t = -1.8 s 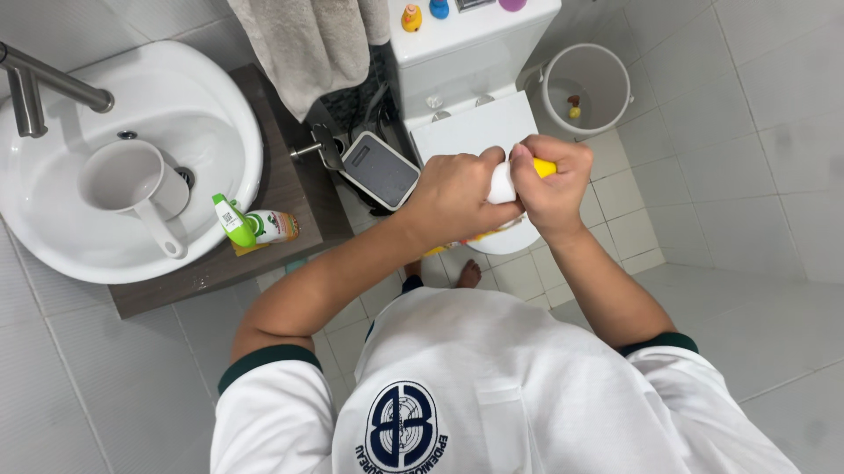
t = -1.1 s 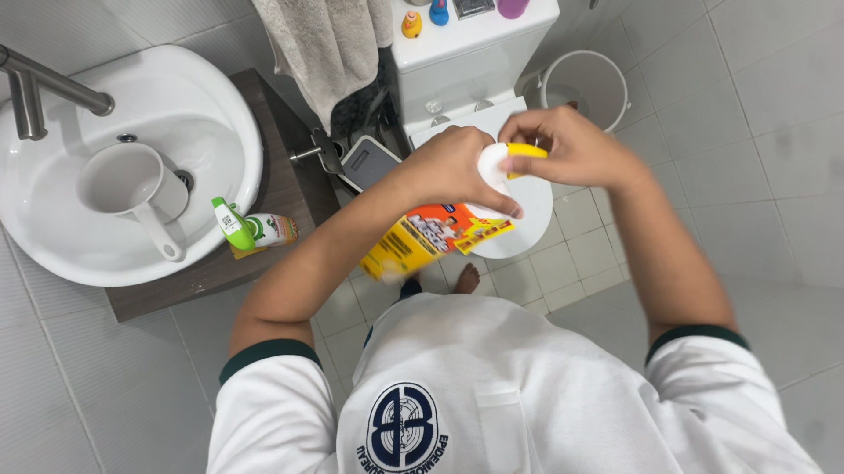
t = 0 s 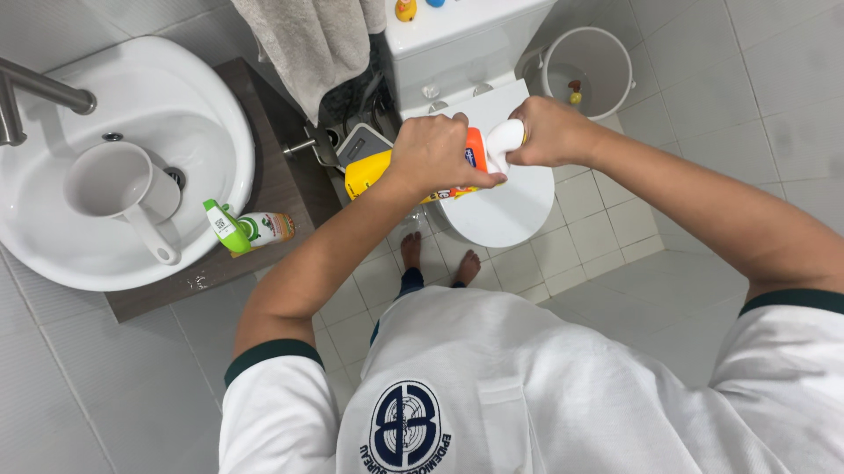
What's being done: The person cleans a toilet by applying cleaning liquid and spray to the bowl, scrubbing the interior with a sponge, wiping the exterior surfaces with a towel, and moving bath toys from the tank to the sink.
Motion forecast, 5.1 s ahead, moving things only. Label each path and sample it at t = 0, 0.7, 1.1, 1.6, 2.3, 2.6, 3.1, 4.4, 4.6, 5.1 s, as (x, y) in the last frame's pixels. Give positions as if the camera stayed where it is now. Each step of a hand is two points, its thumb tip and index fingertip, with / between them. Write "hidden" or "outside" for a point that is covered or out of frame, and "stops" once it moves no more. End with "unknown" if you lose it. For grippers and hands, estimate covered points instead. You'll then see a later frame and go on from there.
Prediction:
yellow and orange toilet cleaner bottle: (425, 170) (407, 138) (402, 150) (360, 186) (328, 141) (267, 154) (235, 117) (333, 143) (302, 128) (311, 116)
yellow bottle cap: (529, 130) (522, 146) (514, 165) (305, 117) (302, 56) (329, 50) outside (331, 8) (343, 19) hidden
beige towel: (310, 46) (310, 46) (310, 46) (310, 46) outside outside outside outside outside outside
left hand: (499, 184)/(450, 144) (482, 171)/(491, 122) (470, 194)/(485, 136) (341, 128)/(343, 122) (332, 74)/(319, 60) (341, 71)/(323, 65) (298, 35)/(252, 12) (363, 49)/(367, 35) (357, 76)/(331, 44) (375, 39)/outside
right hand: (514, 160)/(516, 147) (519, 168)/(521, 155) (517, 183)/(518, 171) (330, 57)/(334, 36) (335, 51)/outside (349, 82)/(318, 35) (328, 44)/(308, 18) (359, 5)/outside (381, 52)/(336, 21) outside

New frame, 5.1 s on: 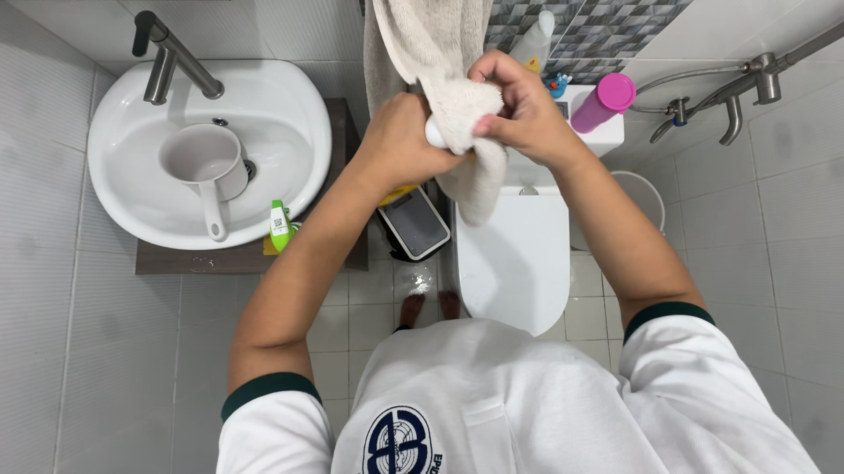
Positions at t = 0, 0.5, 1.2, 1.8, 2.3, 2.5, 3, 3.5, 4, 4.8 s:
yellow and orange toilet cleaner bottle: (400, 190) (379, 189) (433, 265) (417, 239) (475, 206) (486, 203) (492, 217) (501, 216) (504, 260) (482, 203)
yellow bottle cap: hidden hidden (469, 154) (478, 192) (504, 198) (517, 190) (500, 238) (550, 207) (590, 197) (584, 190)
beige towel: (435, 72) (438, 67) (422, 83) (430, 98) stops
left hand: (472, 157)/(466, 120) (463, 158)/(445, 134) (477, 193)/(488, 177) (467, 225)/(466, 210) (496, 219)/(489, 203) (509, 213)/(502, 190) (512, 240)/(533, 197) (519, 235)/(526, 185) (494, 289)/(537, 232) (484, 216)/(504, 166)
right hand: (475, 127)/(477, 91) (442, 106)/(462, 117) (465, 132)/(469, 118) (485, 226)/(467, 184) (486, 214)/(491, 197) (502, 202)/(507, 185) (480, 261)/(498, 217) (519, 216)/(544, 197) (588, 201)/(578, 195) (568, 172)/(573, 179)

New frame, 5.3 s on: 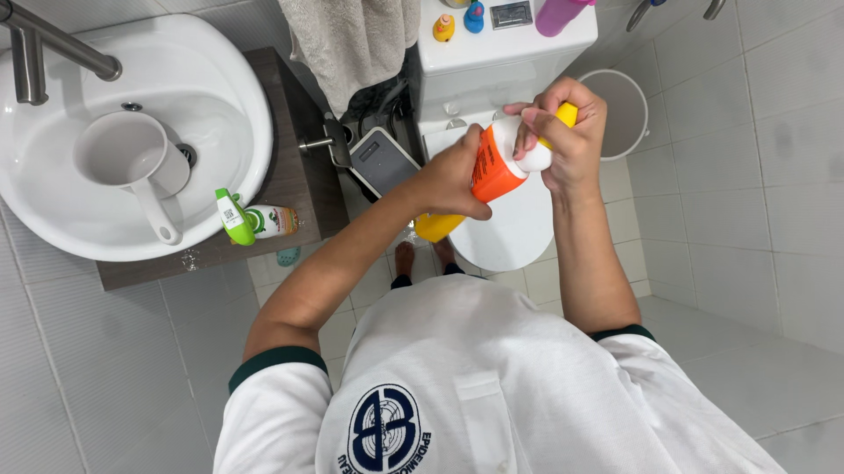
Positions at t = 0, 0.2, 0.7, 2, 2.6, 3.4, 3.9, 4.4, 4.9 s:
yellow and orange toilet cleaner bottle: (485, 171) (479, 191) (414, 196) (452, 195) (427, 227) (450, 225) (455, 214) (444, 214) (380, 249)
yellow bottle cap: (563, 118) (548, 125) (525, 187) hidden hidden (527, 141) (529, 112) (549, 42) (385, 144)
left hand: (485, 212)/(480, 142) (476, 224)/(482, 166) (411, 239)/(422, 168) (451, 223)/(475, 180) (415, 235)/(443, 221) (409, 217)/(491, 208) (412, 208)/(493, 190) (405, 223)/(472, 183) (404, 278)/(366, 225)
right hand: (530, 109)/(548, 117) (518, 117)/(540, 122) (535, 207)/(501, 176) (506, 248)/(516, 234) (507, 229)/(507, 217) (530, 134)/(531, 95) (547, 105)/(518, 76) (558, 54)/(531, 24) (389, 159)/(376, 146)

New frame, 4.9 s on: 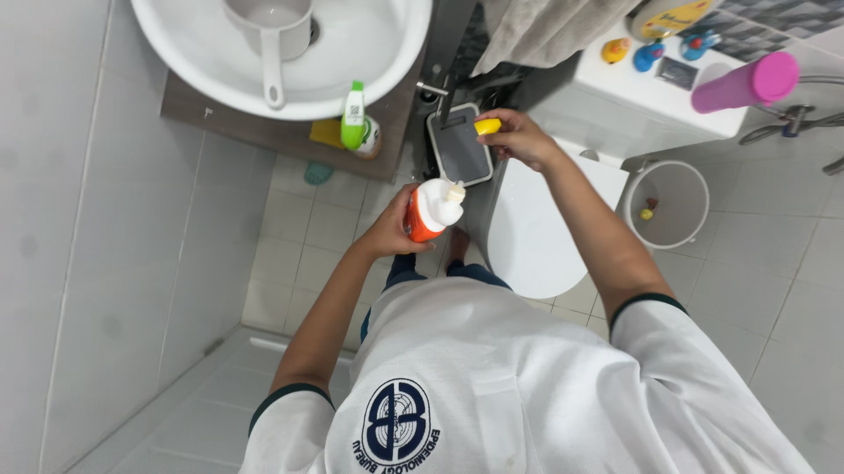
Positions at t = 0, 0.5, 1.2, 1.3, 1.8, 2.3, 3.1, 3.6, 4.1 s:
yellow and orange toilet cleaner bottle: (427, 215) (392, 222) (377, 206) (376, 203) (566, 235) (650, 329) (660, 397) (672, 395) (673, 411)
yellow bottle cap: (488, 126) (424, 141) (380, 120) (376, 127) stops
white toilet lid: (547, 224) (547, 224) (547, 224) (547, 224) (547, 224) (547, 224) (547, 216) (553, 217) (580, 225)
left hand: (434, 252)/(428, 187) (405, 248)/(380, 189) (393, 233)/(373, 187) (395, 230)/(375, 190) (556, 263)/(559, 204) (651, 348)/(658, 324) (501, 269)/(471, 267) (502, 268)/(492, 269) (523, 272)/(515, 273)
right hand: (481, 142)/(475, 123) (426, 154)/(425, 132) (386, 137)/(388, 96) (400, 146)/(401, 105) (540, 247)/(577, 226) (626, 335)/(648, 327) (647, 390)/(665, 392) (649, 383)/(664, 386) (651, 399)/(664, 402)

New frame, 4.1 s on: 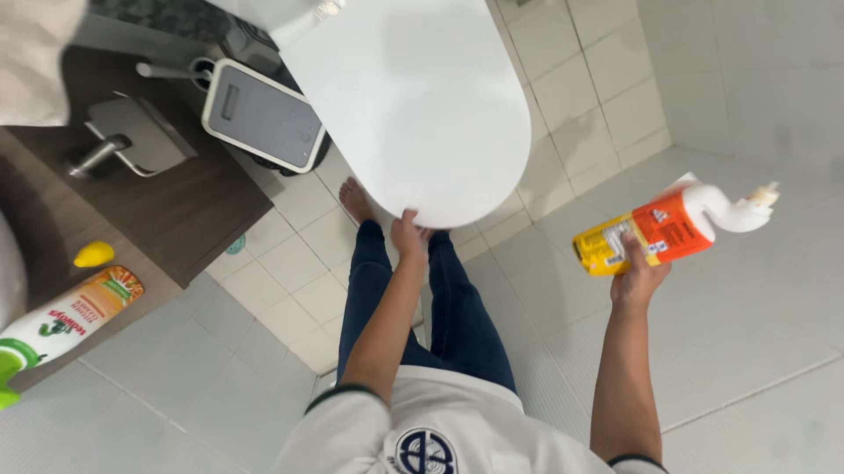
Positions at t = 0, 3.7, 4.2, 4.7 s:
yellow and orange toilet cleaner bottle: (662, 230) (520, 115) (441, 118) (481, 162)
right hand: (627, 238)/(648, 226) (504, 138)/(501, 123) (446, 138)/(447, 115) (489, 168)/(485, 147)

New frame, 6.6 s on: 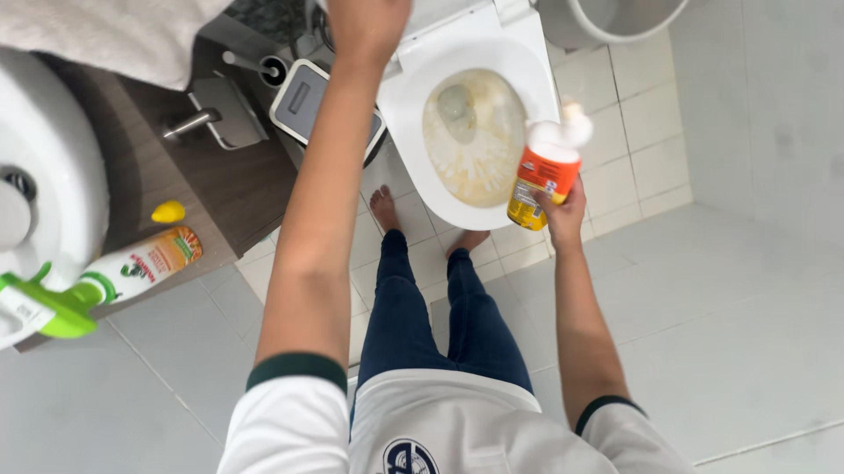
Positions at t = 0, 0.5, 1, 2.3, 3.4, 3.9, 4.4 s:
yellow and orange toilet cleaner bottle: (547, 171) (667, 188) (705, 212) (345, 220) (525, 238) (532, 265) (515, 271)
yellow bottle cap: (167, 212) (167, 212) (167, 212) (174, 240) (446, 225) (472, 245) (477, 193)
white toilet lid: hidden outside (461, 122) (442, 162) stops
right hand: (528, 197)/(544, 170) (634, 199)/(670, 185) (656, 228)/(704, 213) (348, 240)/(345, 209) (532, 271)/(551, 235) (534, 295)/(556, 249) (515, 290)/(519, 247)

